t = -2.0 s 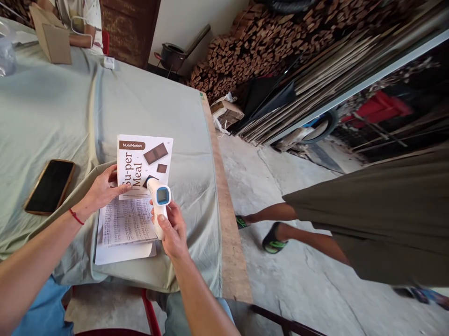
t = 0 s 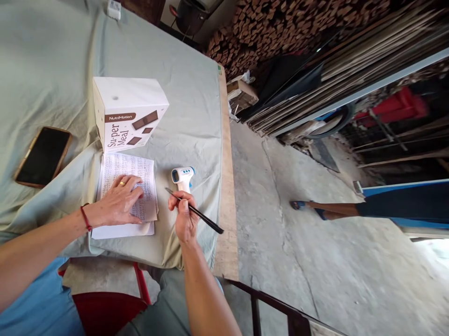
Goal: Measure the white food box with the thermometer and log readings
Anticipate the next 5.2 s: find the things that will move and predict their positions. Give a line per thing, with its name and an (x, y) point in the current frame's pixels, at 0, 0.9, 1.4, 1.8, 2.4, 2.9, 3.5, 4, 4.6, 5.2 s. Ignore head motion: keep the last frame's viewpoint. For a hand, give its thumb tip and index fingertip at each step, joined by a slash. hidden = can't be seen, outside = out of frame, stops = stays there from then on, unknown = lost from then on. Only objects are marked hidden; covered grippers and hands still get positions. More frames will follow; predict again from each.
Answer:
white Super Meal food box: (129, 114) (129, 114) (129, 114) (129, 114) (129, 114) (129, 114) (129, 114) (129, 114) (126, 116) (143, 143)
white and blue infrared thermometer: (183, 181) (183, 181) (183, 181) (183, 181) (183, 181) (183, 181) (183, 181) (183, 181) (180, 180) (165, 186)
black pen: (195, 211) (177, 214) (179, 214) (178, 214) (182, 214) (179, 213) (181, 214) (161, 206) stops
left hand: (139, 222)/(139, 200) (139, 203)/(140, 199) (140, 204)/(139, 199) (139, 203)/(139, 198) (140, 203)/(139, 198) (140, 203)/(139, 198) (141, 204)/(140, 199) (139, 201)/(139, 197) (113, 144)/(102, 118) (129, 156)/(128, 150)
right hand: (182, 198)/(174, 195) (155, 206)/(154, 206) (157, 205)/(156, 206) (157, 206)/(156, 206) (160, 205)/(158, 206) (158, 205)/(158, 206) (159, 205)/(159, 207) (165, 199)/(155, 190) (174, 188)/(181, 180) (164, 198)/(157, 185)

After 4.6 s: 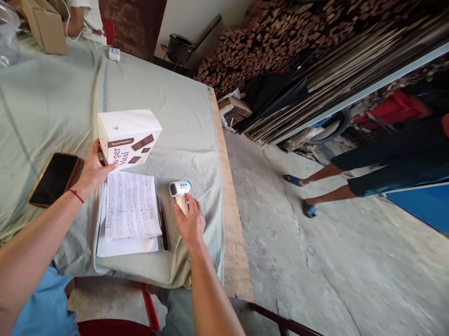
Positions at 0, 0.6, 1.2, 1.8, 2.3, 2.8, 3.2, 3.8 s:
white Super Meal food box: (128, 140) (144, 162) (145, 163) (145, 163) (148, 162) (124, 137) (132, 136) (132, 136)
white and blue infrared thermometer: (180, 195) (164, 202) (163, 200) (163, 202) (183, 198) (185, 196) (186, 200) (186, 200)
black pen: (163, 224) (163, 224) (163, 224) (163, 224) (163, 224) (163, 224) (166, 220) (191, 230)
left hand: (118, 164)/(108, 142) (132, 175)/(131, 169) (135, 179)/(132, 168) (136, 180)/(131, 168) (135, 179)/(131, 167) (114, 161)/(100, 139) unknown
right hand: (177, 203)/(183, 194) (166, 213)/(159, 201) (163, 213)/(162, 201) (161, 214)/(162, 199) (181, 210)/(184, 199) (181, 205)/(184, 199) (164, 216)/(162, 207) (185, 218)/(172, 207)

